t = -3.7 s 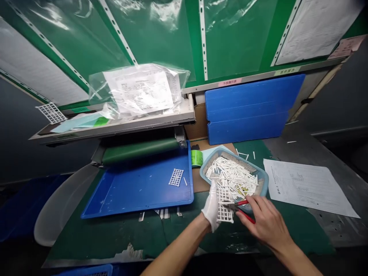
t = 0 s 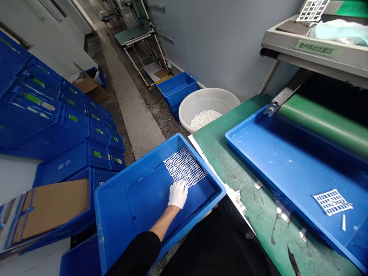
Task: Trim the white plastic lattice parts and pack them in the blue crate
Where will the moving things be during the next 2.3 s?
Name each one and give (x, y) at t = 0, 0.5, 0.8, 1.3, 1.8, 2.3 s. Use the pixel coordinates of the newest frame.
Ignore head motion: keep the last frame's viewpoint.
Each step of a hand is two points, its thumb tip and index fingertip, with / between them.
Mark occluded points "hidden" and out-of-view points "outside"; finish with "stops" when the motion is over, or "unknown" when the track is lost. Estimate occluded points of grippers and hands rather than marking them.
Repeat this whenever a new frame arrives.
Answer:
white plastic lattice: (183, 181) (195, 185) stops
white plastic lattice: (332, 202) (347, 203) (354, 203) (347, 206) (344, 207) outside
left hand: (187, 186)/(189, 183) outside/(347, 192) outside/(359, 200) (359, 216)/(338, 197) (358, 217)/(339, 199) outside

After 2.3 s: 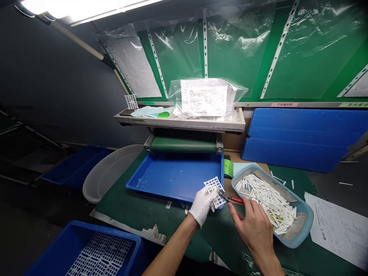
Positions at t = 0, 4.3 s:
white plastic lattice: (215, 191) (190, 159)
red-handled cutting pliers: (231, 200) (220, 188)
left hand: (217, 189)/(219, 190) (193, 164)/(189, 149)
right hand: (233, 207)/(243, 199) (220, 194)/(229, 184)

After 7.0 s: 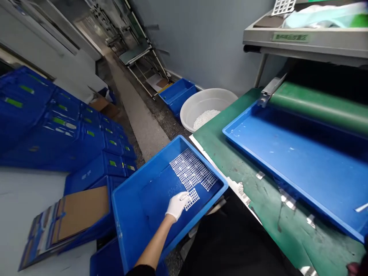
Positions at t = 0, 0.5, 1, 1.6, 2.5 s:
white plastic lattice: (191, 199) (196, 192) (192, 182) hidden hidden
red-handled cutting pliers: hidden hidden (311, 259) outside hidden
left hand: (188, 196)/(189, 193) (194, 201)/(197, 194) (200, 188)/(202, 184) outside unknown

